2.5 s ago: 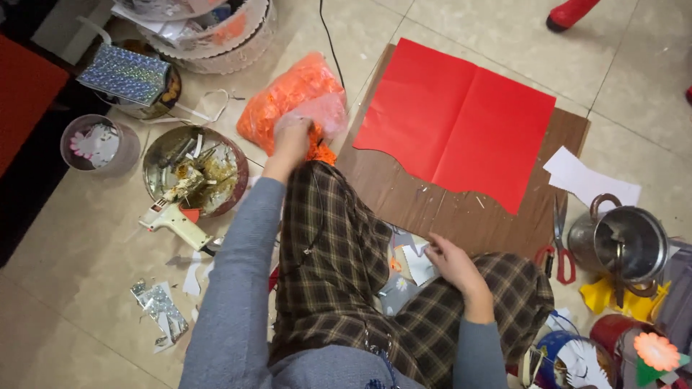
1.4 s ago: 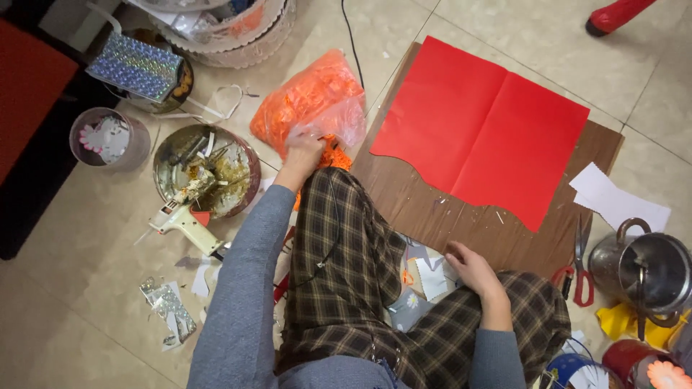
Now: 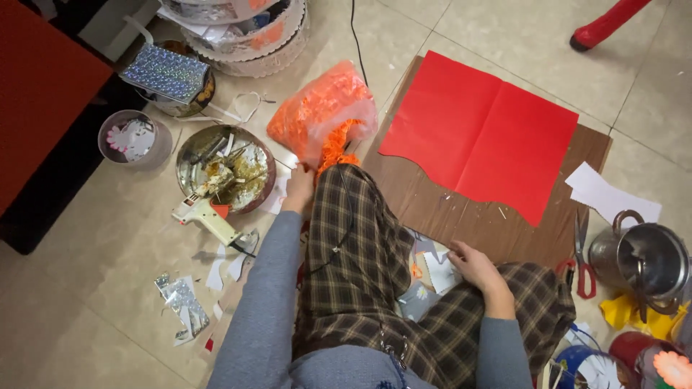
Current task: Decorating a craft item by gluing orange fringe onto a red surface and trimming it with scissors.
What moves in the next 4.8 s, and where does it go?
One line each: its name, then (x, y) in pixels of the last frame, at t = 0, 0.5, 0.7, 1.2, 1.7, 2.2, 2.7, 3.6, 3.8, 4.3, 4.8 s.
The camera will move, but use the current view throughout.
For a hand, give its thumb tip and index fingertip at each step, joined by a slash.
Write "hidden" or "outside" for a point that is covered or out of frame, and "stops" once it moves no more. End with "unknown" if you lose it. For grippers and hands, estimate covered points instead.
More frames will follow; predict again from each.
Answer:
orange fringe strip: (334, 151) (304, 173) (357, 197) (397, 211) (405, 219) (440, 244) (452, 207) (381, 246) (391, 250) (392, 241) (418, 217)
left hand: (311, 185)/(311, 176) (286, 173)/(285, 178) (346, 226)/(357, 206) (380, 203)/(378, 197) (393, 221)/(386, 219) (447, 213)/(442, 212) (433, 122)/(427, 117) (323, 208)/(319, 199) (362, 226)/(366, 220) (382, 239)/(383, 231) (388, 205)/(387, 201)
right hand: (450, 257)/(452, 243) (451, 257)/(453, 244) (443, 244)/(436, 230) (438, 234)/(436, 221) (415, 217)/(411, 212) (449, 236)/(445, 202) (551, 264)/(535, 251) (598, 332)/(600, 326) (574, 335)/(572, 329) (463, 258)/(455, 256) (490, 249)/(496, 250)

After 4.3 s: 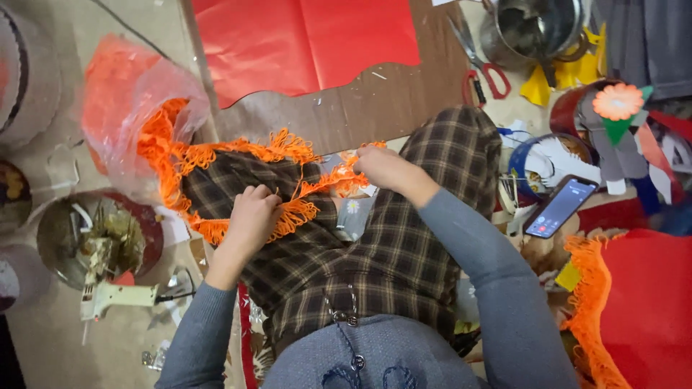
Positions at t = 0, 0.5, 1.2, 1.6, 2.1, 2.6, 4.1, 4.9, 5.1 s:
orange fringe strip: (294, 207) (290, 176) (293, 164) (319, 164) (331, 155) (350, 118) (332, 108) (397, 224) (408, 226)
left hand: (281, 215)/(277, 207) (251, 188)/(249, 185) (243, 173)/(241, 173) (277, 166)/(272, 169) (288, 152)/(281, 154) (276, 124)/(270, 126) (262, 124)/(261, 132) (396, 256)/(412, 216) (407, 254)/(419, 221)
right hand: (369, 171)/(362, 174) (386, 145)/(392, 141) (373, 161)/(373, 157) (435, 120)/(430, 109) (426, 141)/(421, 133) (439, 90)/(441, 87) (452, 93)/(454, 90) (424, 219)/(425, 189) (434, 221)/(434, 194)

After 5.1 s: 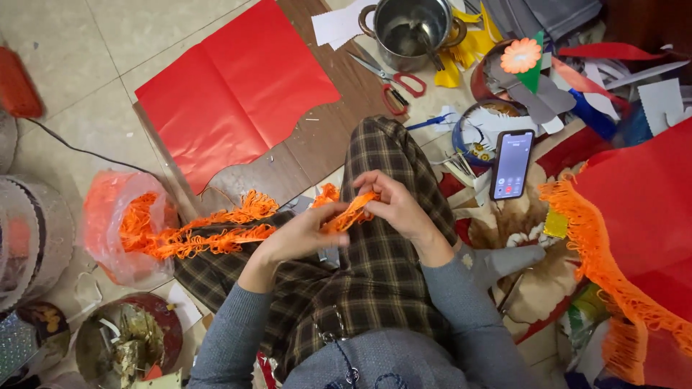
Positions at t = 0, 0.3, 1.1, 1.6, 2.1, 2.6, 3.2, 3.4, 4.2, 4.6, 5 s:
orange fringe strip: (344, 217) (351, 209) (356, 163) (329, 175) (283, 217) (282, 218) (339, 202) (330, 207) (222, 259) (301, 213) (303, 183)
red-handled scissors: (390, 79) (390, 79) (382, 66) (411, 191) (376, 259) (338, 243) (346, 224) (346, 220) (374, 114) stops
left hand: (345, 241)/(354, 209) (337, 200)/(350, 204) (346, 192)/(349, 198) (333, 195)/(342, 191) (314, 225)/(319, 209) (321, 231)/(325, 238) (323, 222)/(329, 234) (331, 230)/(334, 241) (269, 228)/(282, 232) (218, 243)/(188, 217) (217, 242)/(212, 232)
right hand: (368, 204)/(357, 182) (373, 203)/(366, 180) (392, 86)/(389, 66) (409, 212)/(397, 202) (379, 283)/(368, 267) (347, 269)/(330, 231) (363, 232)/(336, 249) (360, 222)/(341, 226) (358, 142)/(354, 119) (331, 177)/(330, 169) (282, 216)/(271, 210)

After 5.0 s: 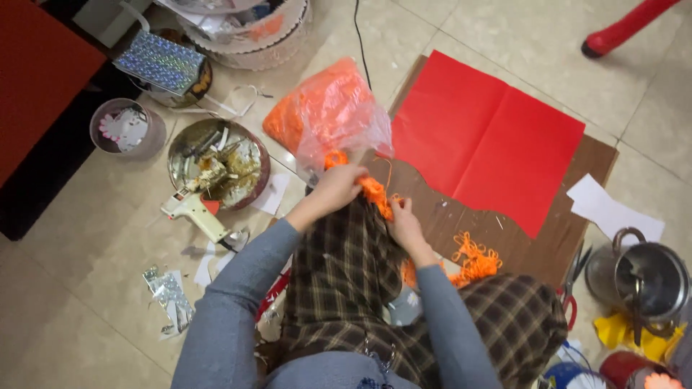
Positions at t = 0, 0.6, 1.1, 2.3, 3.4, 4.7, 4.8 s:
plastic bag of orange fringe: (327, 117) (335, 122) (327, 127) (340, 109) (352, 104) (443, 167) (443, 167)
left hand: (356, 188)/(362, 178) (348, 194)/(350, 180) (308, 153)/(309, 120) (335, 165)/(334, 154) (349, 141)/(345, 138) (337, 170)/(335, 161) (341, 177)/(333, 169)
right hand: (389, 219)/(389, 207) (368, 182)/(365, 167) (333, 145)/(321, 137) (354, 127)/(354, 133) (359, 154)/(372, 123) (390, 213)/(387, 212) (386, 220)/(386, 214)

